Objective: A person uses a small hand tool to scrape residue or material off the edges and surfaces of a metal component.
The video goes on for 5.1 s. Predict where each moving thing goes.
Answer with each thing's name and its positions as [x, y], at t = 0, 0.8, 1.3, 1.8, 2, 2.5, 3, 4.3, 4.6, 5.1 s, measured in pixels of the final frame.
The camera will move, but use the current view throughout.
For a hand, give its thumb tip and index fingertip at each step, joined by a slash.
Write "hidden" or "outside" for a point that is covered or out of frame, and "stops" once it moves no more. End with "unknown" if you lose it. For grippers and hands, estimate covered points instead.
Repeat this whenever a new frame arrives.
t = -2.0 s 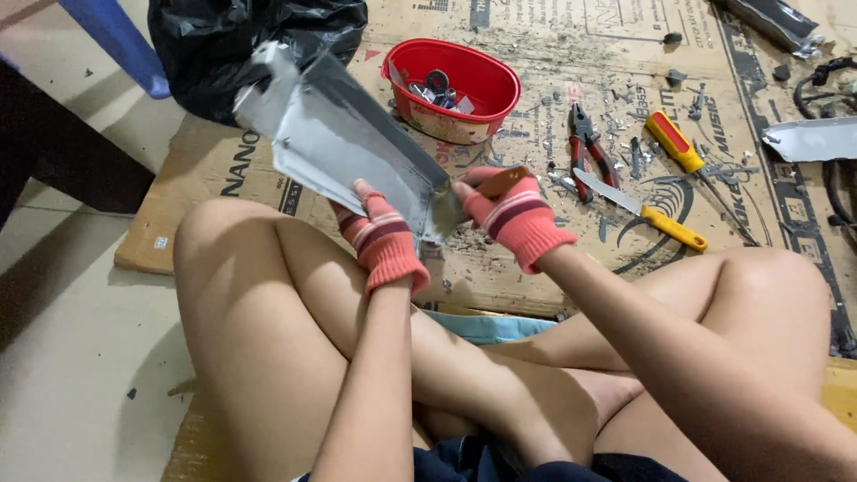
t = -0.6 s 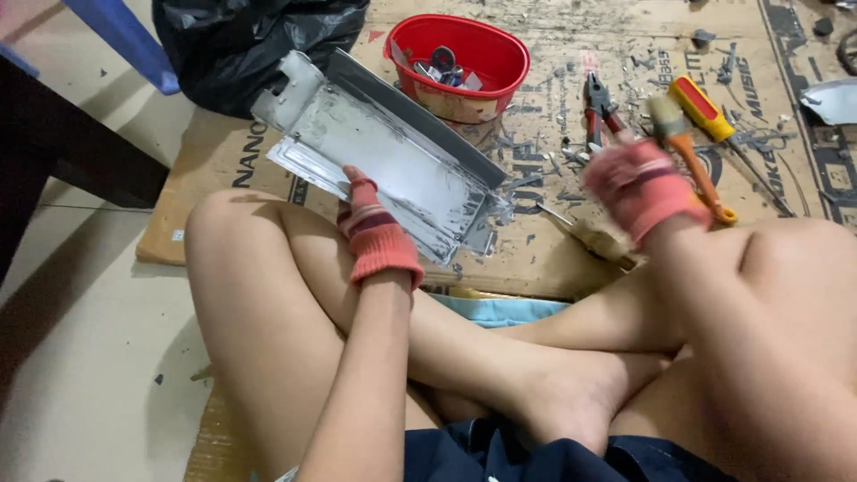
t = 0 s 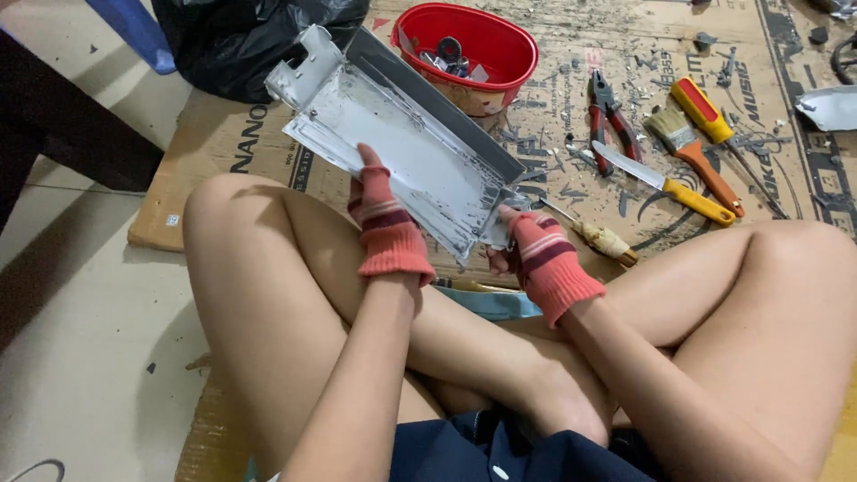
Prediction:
grey metal casing: [399, 147] [427, 130] [415, 147] [427, 155] [441, 159] [379, 145] [371, 151] stops
wooden-handled screwdriver: [592, 234] [592, 234] [592, 234] [592, 234] [592, 234] [566, 212] hidden [476, 240] [474, 239] [473, 231]
left hand: [381, 138]/[374, 160] [342, 138]/[369, 145] [287, 158]/[358, 157] [428, 181]/[408, 179] [450, 168]/[420, 199] [368, 145]/[357, 192] [374, 154]/[351, 187] [380, 168]/[391, 199] [374, 172]/[384, 200] [387, 171]/[370, 209]
right hand: [502, 204]/[497, 218] [520, 199]/[520, 231] [516, 192]/[517, 228] [507, 183]/[516, 217] [512, 186]/[528, 218] [538, 204]/[563, 210] [547, 217]/[564, 198] [485, 246]/[475, 248] [482, 242]/[478, 242] [481, 237]/[471, 239]

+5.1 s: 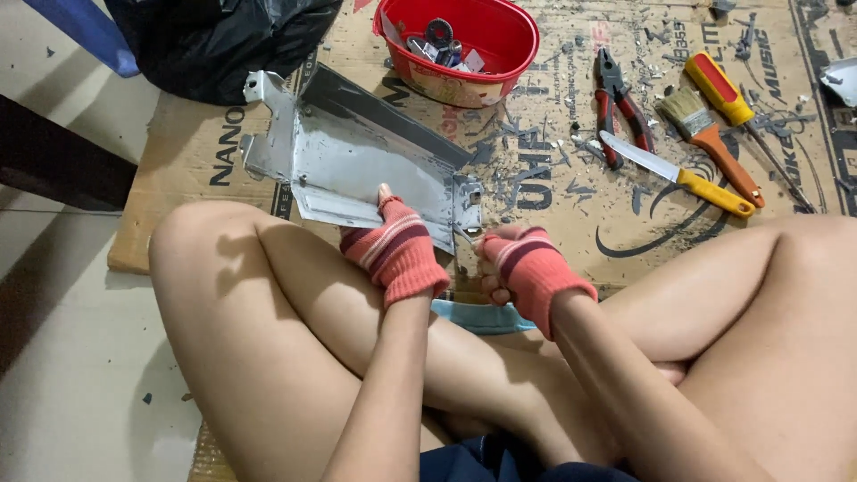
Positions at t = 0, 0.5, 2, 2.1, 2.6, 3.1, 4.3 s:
wooden-handled screwdriver: [477, 246] [478, 238] [575, 229] stops
yellow-handled knife: [679, 174] [679, 174] [663, 165] [668, 169] [581, 177] [516, 220] [483, 255]
left hand: [381, 177]/[367, 215] [378, 182]/[374, 216] [382, 173]/[375, 214] [385, 172]/[373, 213] [361, 160]/[377, 197] [343, 165]/[372, 196] [382, 174]/[386, 219]
right hand: [487, 243]/[476, 243] [487, 243]/[476, 228] [595, 190]/[586, 166] [613, 171]/[608, 148] [573, 187]/[564, 180] [515, 232]/[514, 235] [505, 276]/[511, 294]

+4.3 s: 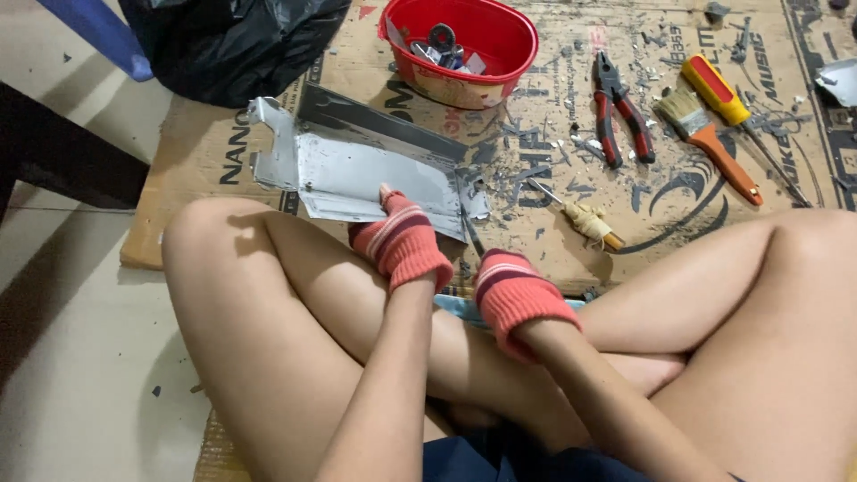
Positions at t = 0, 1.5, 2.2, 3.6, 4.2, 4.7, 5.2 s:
grey metal casing: [370, 163] [377, 167] [384, 157] [393, 162] [382, 161] [380, 163] [382, 170]
yellow-handled knife: [482, 254] [472, 238] [497, 258] [475, 239] [506, 268] [498, 256] [529, 238]
left hand: [384, 173]/[387, 218] [390, 187]/[405, 226] [399, 186]/[394, 220] [405, 186]/[398, 224] [403, 190]/[389, 222] [398, 188]/[390, 226] [401, 191]/[407, 226]
right hand: [503, 273]/[510, 292] [506, 260]/[505, 287] [524, 253]/[526, 274] [524, 284]/[516, 281] [511, 277]/[514, 295] [533, 283]/[529, 299] [534, 243]/[540, 252]

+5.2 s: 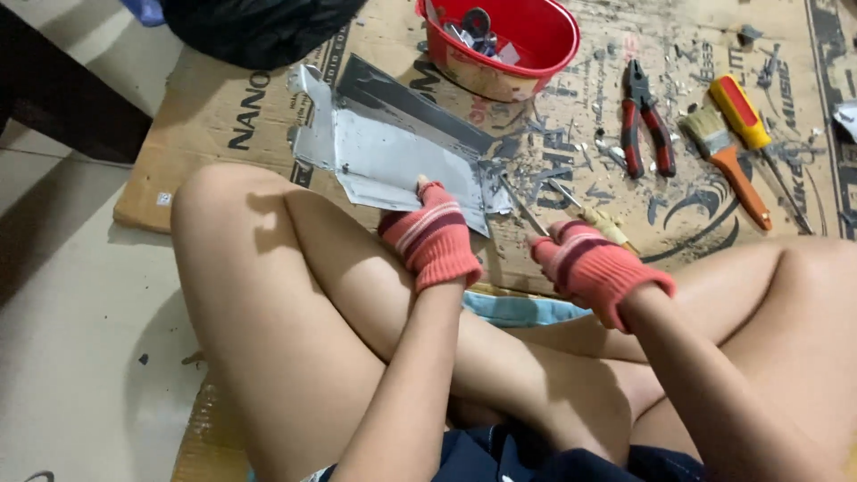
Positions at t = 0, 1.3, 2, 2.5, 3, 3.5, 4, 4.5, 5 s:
grey metal casing: [402, 147] [459, 148] [443, 136] [440, 141] [441, 142] [455, 149] [461, 155] [473, 158] [470, 161]
yellow-handled knife: [544, 236] [571, 201] [599, 200] [594, 213] [623, 202] [599, 213] [573, 225] [562, 232] [548, 227]
left hand: [421, 172]/[419, 209] [444, 131]/[403, 151] [435, 114]/[388, 157] [418, 128]/[394, 156] [415, 128]/[400, 155] [427, 131]/[407, 155] [462, 137]/[403, 159] [472, 143]/[416, 151] [464, 147]/[422, 147]
right hand: [545, 242]/[548, 251] [580, 199]/[601, 208] [612, 211]/[594, 238] [613, 202]/[597, 256] [633, 190]/[615, 251] [608, 201]/[607, 258] [575, 233]/[577, 235] [572, 235]/[583, 240] [563, 222]/[593, 228]

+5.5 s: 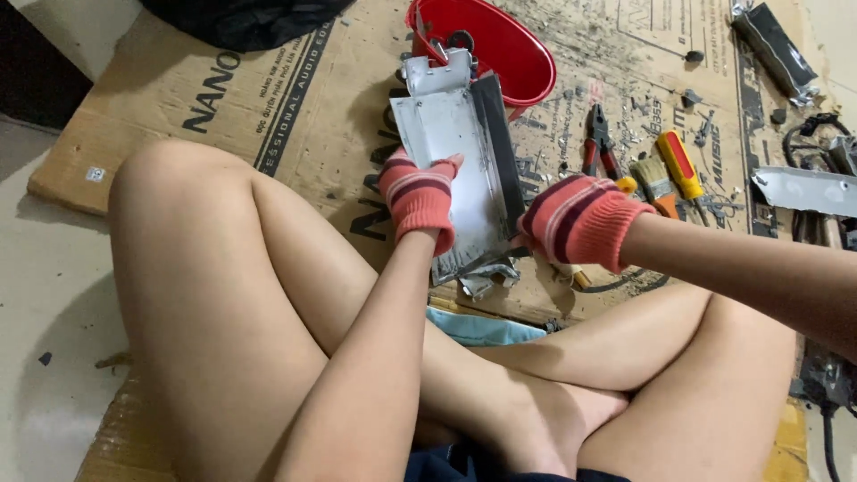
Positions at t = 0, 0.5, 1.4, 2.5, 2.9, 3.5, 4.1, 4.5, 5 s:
right hand: [525, 235]/[551, 238] [549, 238]/[579, 247] [534, 243]/[568, 234] [543, 251]/[567, 251] [551, 248]/[555, 245] [543, 244]/[576, 237] [546, 245]/[565, 251] [542, 252]/[563, 260] [534, 259]/[570, 252]

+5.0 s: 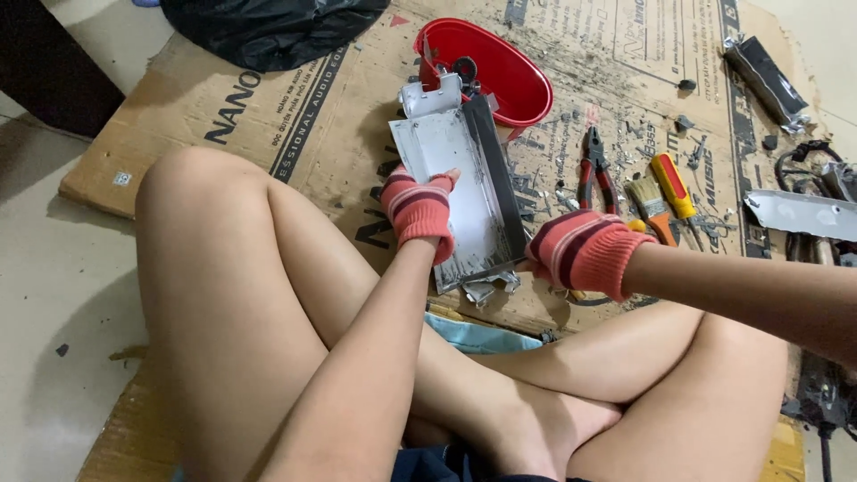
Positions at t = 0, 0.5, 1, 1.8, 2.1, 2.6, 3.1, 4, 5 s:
right hand: [528, 274]/[562, 269] [547, 286]/[554, 284] [521, 260]/[552, 267] [525, 266]/[558, 258] [522, 260]/[548, 248] [527, 274]/[557, 268] [518, 263]/[555, 252] [539, 268]/[572, 259] [536, 262]/[569, 255]

